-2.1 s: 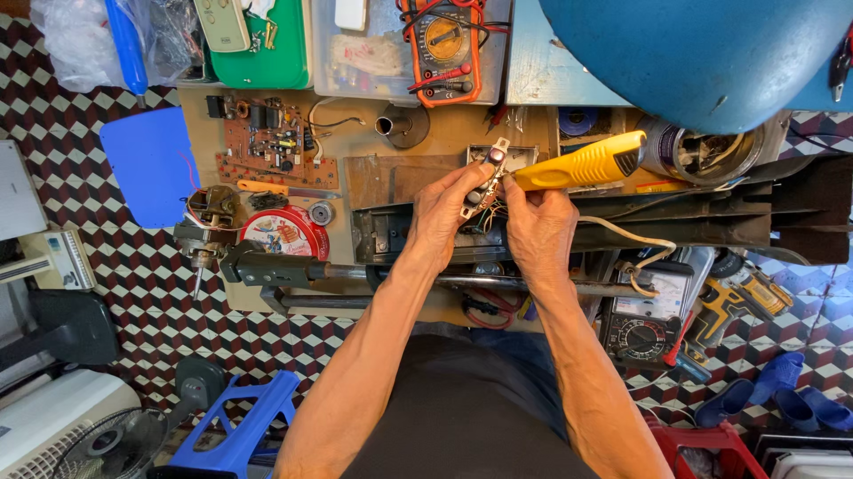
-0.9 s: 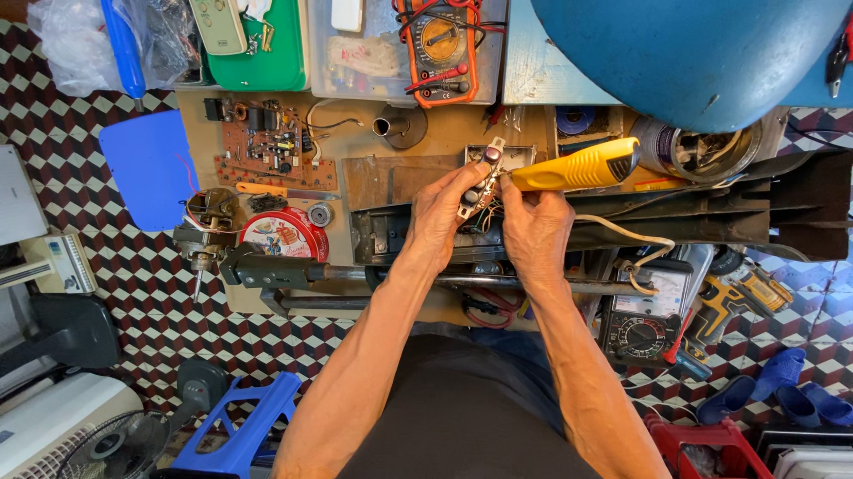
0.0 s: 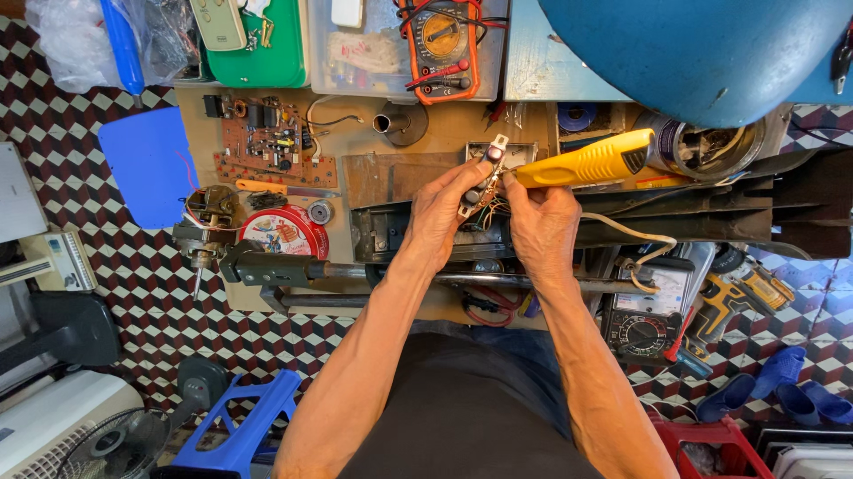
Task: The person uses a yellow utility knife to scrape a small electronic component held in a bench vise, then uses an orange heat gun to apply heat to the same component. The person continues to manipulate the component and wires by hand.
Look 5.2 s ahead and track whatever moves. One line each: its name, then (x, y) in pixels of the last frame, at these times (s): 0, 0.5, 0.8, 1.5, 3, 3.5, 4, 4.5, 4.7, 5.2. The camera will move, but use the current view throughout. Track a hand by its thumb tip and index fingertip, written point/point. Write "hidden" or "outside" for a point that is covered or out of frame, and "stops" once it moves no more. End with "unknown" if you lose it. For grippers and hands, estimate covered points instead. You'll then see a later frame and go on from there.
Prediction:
yellow utility knife: (584, 162) (574, 163) (568, 161) (576, 176) (569, 173) (576, 177) (585, 174) (584, 163) (585, 168) (592, 163)
left hand: (478, 167)/(488, 164) (478, 169)/(487, 157) (478, 167)/(491, 163) (483, 166)/(495, 170) stops
right hand: (509, 178)/(512, 178) (504, 187)/(508, 181) (500, 189)/(505, 181) (505, 191)/(510, 183) stops

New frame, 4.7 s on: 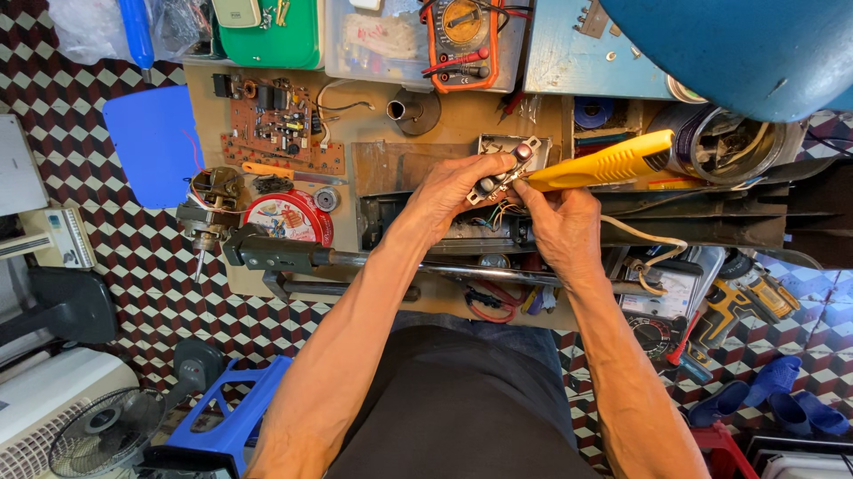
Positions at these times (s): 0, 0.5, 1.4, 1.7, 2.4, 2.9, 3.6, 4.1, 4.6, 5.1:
yellow utility knife: (600, 165) (608, 160) (609, 141) (605, 150) (610, 142) (610, 147) (612, 150) (657, 210) (684, 287) (678, 266)
right hand: (520, 186)/(523, 180) (521, 188)/(523, 182) (522, 183)/(521, 172) (519, 183)/(524, 176) (523, 183)/(524, 174) (522, 185)/(525, 178) (519, 181)/(523, 176) (568, 200)/(584, 189) (587, 238)/(583, 209) (577, 249)/(573, 230)

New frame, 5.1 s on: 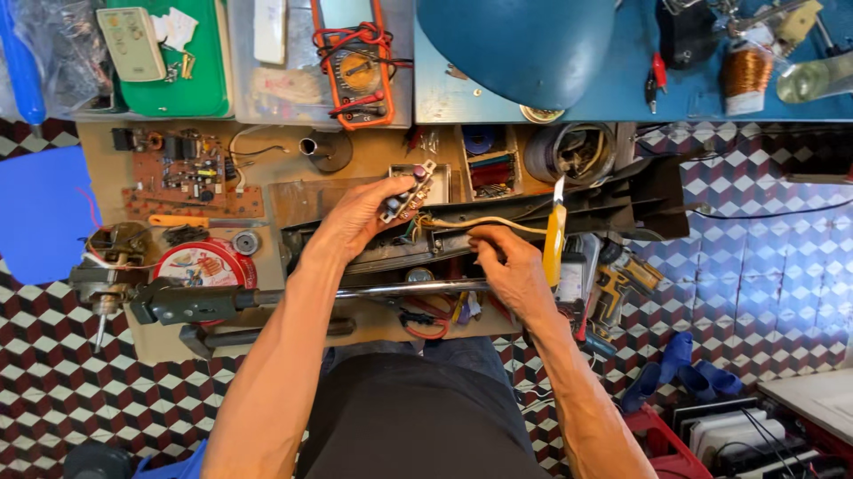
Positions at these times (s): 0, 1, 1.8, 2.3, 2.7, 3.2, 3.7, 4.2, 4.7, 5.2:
yellow utility knife: (554, 239) (558, 279) (456, 243) (456, 240) (454, 241) (456, 244) (459, 243) (460, 240) (466, 239) (468, 239)
push-button switch assembly with wires: (408, 194) (398, 181) (401, 172) (404, 173) stops
left hand: (404, 179)/(416, 183) (389, 166)/(404, 172) (383, 155)/(405, 163) (389, 158)/(407, 169) (389, 157)/(407, 168) (391, 158)/(407, 170) stops
right hand: (480, 241)/(474, 227) (547, 237)/(546, 197) (418, 198)/(420, 177) (418, 193)/(418, 178) (416, 194)/(412, 185) (417, 196)/(414, 182) (418, 197)/(413, 188) (417, 199)/(413, 195) stops

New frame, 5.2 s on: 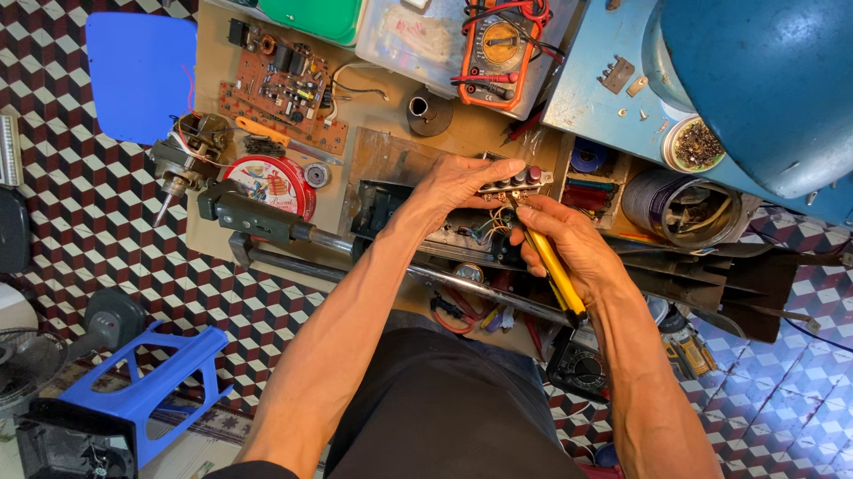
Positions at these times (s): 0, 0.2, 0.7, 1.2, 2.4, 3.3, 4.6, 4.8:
right hand: (523, 209)/(511, 203) (523, 211)/(511, 203) (528, 210)/(512, 201) (525, 210)/(513, 205) (523, 212)/(513, 210) (539, 210)/(531, 191) (534, 207)/(525, 191) (529, 210)/(521, 188)

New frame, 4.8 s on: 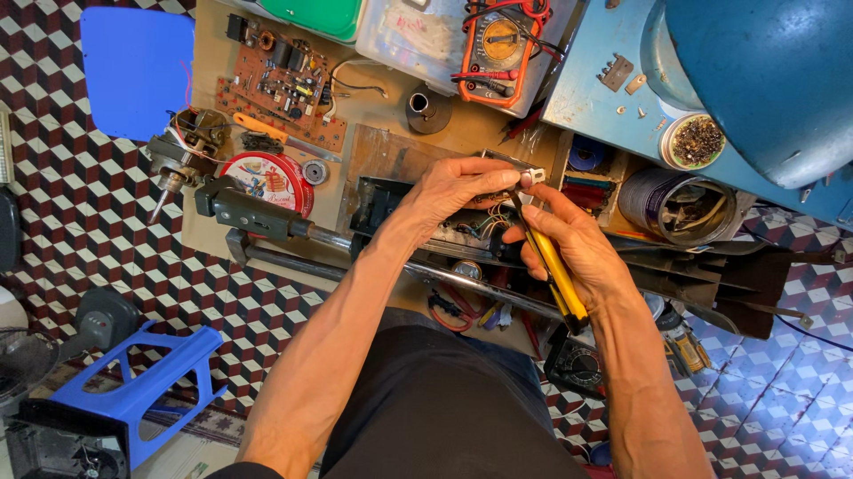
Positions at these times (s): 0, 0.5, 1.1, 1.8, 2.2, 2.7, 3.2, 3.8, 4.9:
yellow utility knife: (556, 270) (555, 276) (561, 275) (563, 277) (563, 277) (564, 276) (567, 276) (582, 290) (683, 212)
push-button switch assembly with wires: (510, 186) (503, 186) (506, 190) (508, 190) (508, 190) (511, 191) (510, 190) (501, 189) (493, 192)
left hand: (510, 174)/(517, 173) (500, 171)/(511, 176) (507, 172)/(518, 177) (511, 173)/(514, 179) (512, 173)/(516, 178) (513, 174)/(519, 178) (514, 173)/(518, 177) (499, 172)/(511, 178) (491, 181)/(503, 175)
right hand: (529, 207)/(520, 186) (523, 210)/(514, 188) (530, 210)/(517, 193) (531, 212)/(517, 195) (530, 212)/(517, 199) (532, 214)/(521, 202) (533, 213)/(521, 201) (576, 231)/(556, 213) (580, 247)/(574, 234)

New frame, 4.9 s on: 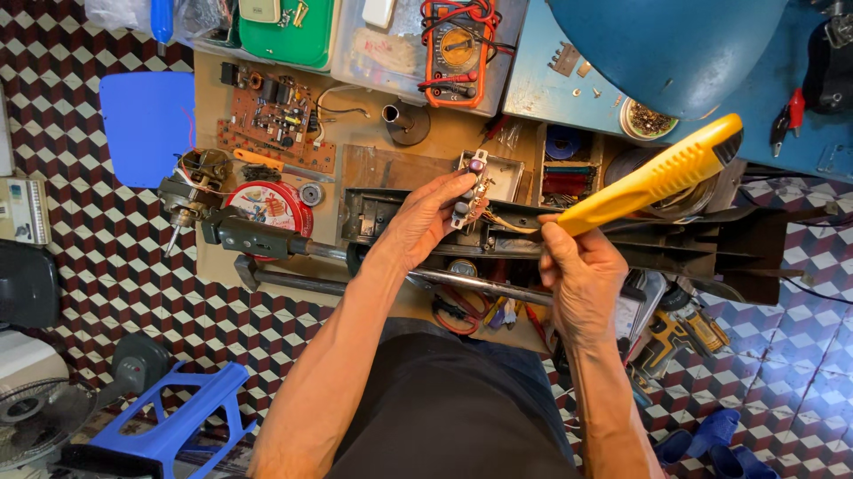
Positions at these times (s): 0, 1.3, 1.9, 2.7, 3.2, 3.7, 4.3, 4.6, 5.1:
yellow utility knife: (646, 184) (572, 196) (589, 190) (577, 211) (566, 223) (584, 189) (597, 171) (588, 170) (588, 172)
push-button switch assembly with wires: (471, 190) (474, 189) (463, 184) (442, 185) (454, 182) (477, 178) (485, 174) stops
left hand: (465, 179)/(480, 174) (468, 173)/(482, 186) (444, 181)/(456, 174) (429, 172)/(448, 178) (443, 170)/(460, 172) (466, 166)/(483, 173) (472, 160)/(491, 174) stops
right hand: (554, 230)/(549, 219) (498, 197)/(505, 191) (495, 181)/(491, 173) (488, 195)/(484, 185) (486, 210)/(485, 204) (500, 193)/(500, 184) (507, 184)/(511, 171) stops

